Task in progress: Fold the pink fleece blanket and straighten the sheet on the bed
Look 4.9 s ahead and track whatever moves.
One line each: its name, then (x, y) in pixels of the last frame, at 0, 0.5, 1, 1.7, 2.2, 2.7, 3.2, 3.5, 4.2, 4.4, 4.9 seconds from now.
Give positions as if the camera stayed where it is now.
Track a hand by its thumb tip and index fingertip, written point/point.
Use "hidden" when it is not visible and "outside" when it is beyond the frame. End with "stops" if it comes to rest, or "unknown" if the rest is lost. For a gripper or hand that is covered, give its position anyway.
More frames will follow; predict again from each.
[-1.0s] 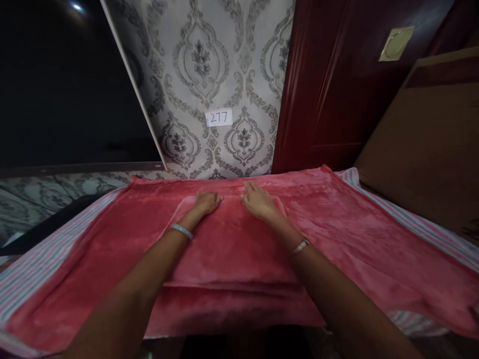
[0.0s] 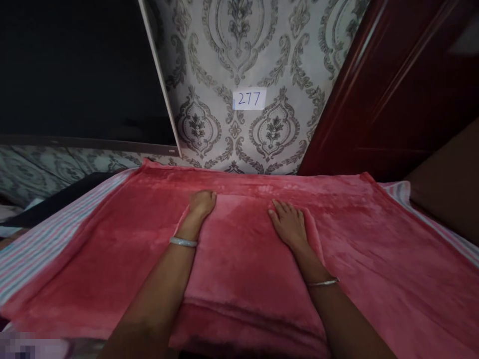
folded pink fleece blanket: (243, 254) (242, 244) (238, 240) (240, 244) (246, 243) (237, 247) (245, 248) (245, 248) (238, 251) (236, 251) (239, 248)
left hand: (214, 193)/(212, 198) (204, 190)/(208, 194) (272, 207)/(269, 200) (236, 205)/(231, 197) (214, 198)/(210, 195) (261, 249)/(256, 219) (242, 270)/(240, 241) (195, 254)/(192, 231) (232, 273)/(236, 246) (264, 311)/(278, 281) (266, 313)/(278, 285)
right hand: (271, 210)/(273, 202) (269, 209)/(271, 200) (278, 193)/(272, 192) (276, 201)/(267, 206) (275, 202)/(268, 207) (281, 226)/(276, 209) (280, 252)/(276, 233) (279, 252)/(275, 234) (275, 250)/(264, 232) (267, 254)/(255, 235) (283, 234)/(280, 217)

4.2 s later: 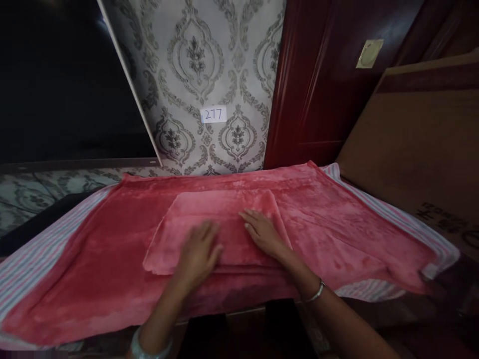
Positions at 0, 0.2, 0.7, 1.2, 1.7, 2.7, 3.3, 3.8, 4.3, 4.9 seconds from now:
folded pink fleece blanket: (219, 231) (218, 232) (220, 231) (221, 231) (217, 231) (224, 228) (223, 229) (226, 230) (224, 231) (228, 196)
left hand: (215, 246)/(217, 228) (243, 269)/(250, 245) (245, 271)/(251, 248) (249, 235)/(256, 224) (264, 216)/(262, 204) (182, 215)/(179, 206) (185, 246)/(187, 230) (189, 268)/(186, 240) (166, 268)/(175, 244) (141, 190)/(143, 169)
right hand: (246, 225)/(238, 215) (242, 229)/(231, 219) (252, 214)/(250, 203) (275, 191)/(267, 185) (275, 199)/(274, 193) unknown

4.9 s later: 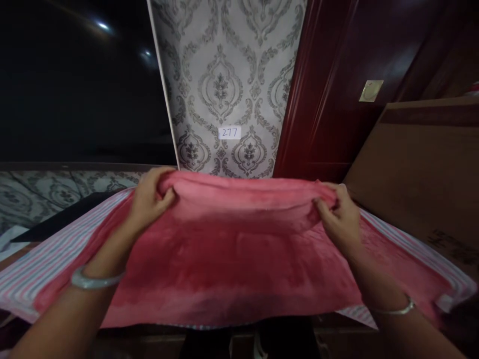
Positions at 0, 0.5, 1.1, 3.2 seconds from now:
folded pink fleece blanket: (243, 201) (239, 245) (237, 250) (241, 245)
left hand: (172, 190)/(175, 172) (201, 198)/(203, 193) (225, 213)/(222, 206) (193, 223)/(191, 219)

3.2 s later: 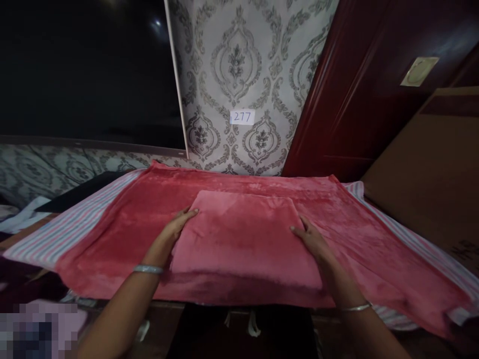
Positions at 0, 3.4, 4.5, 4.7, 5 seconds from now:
spread pink fleece sheet: (243, 237) (243, 237) (243, 237) (243, 237) (211, 219)

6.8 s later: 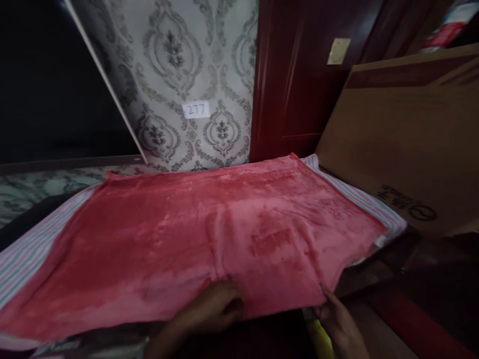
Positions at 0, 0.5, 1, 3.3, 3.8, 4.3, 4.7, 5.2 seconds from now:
spread pink fleece sheet: (210, 237) (222, 230) (230, 225) (212, 232) (206, 216) (206, 216) (216, 206) (217, 206)
left hand: (237, 313)/(245, 310) (112, 257)/(119, 251) (42, 264)/(41, 276) (53, 233)/(50, 236) (189, 202)/(188, 193) (209, 200)/(208, 194) stops

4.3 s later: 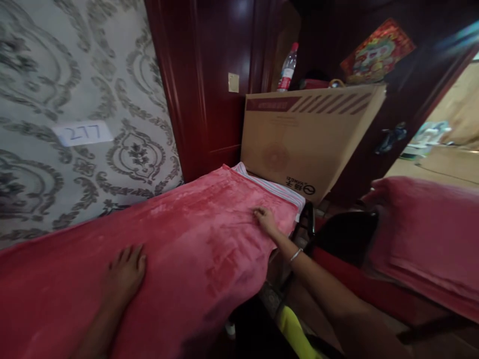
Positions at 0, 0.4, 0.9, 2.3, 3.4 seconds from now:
spread pink fleece sheet: (146, 269) (153, 263) (153, 263) (162, 252) (173, 243)
left hand: (140, 256)/(138, 247) (145, 255)/(140, 247) (145, 256)/(139, 247) (140, 264)/(135, 254) (143, 272)/(143, 255)
right hand: (255, 212)/(249, 209) (290, 206)/(294, 201) (297, 205)/(297, 204) (256, 186)/(259, 187) (261, 185)/(263, 188)

